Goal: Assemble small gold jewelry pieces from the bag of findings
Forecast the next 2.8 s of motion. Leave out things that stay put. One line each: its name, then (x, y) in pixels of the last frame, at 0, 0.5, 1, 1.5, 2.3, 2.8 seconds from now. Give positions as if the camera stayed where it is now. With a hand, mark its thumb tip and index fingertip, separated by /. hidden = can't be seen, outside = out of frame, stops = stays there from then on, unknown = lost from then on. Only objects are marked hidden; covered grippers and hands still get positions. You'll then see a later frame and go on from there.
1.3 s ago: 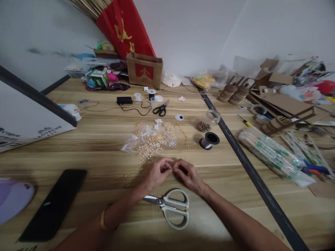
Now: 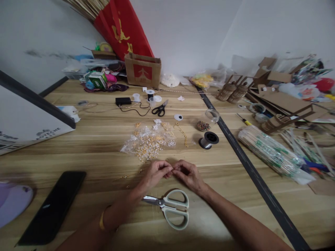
right hand: (174, 172)/(174, 170) (175, 170)/(175, 172) (175, 170)/(174, 169) (174, 171)/(177, 165) (173, 175)/(176, 163) (177, 169)/(174, 165)

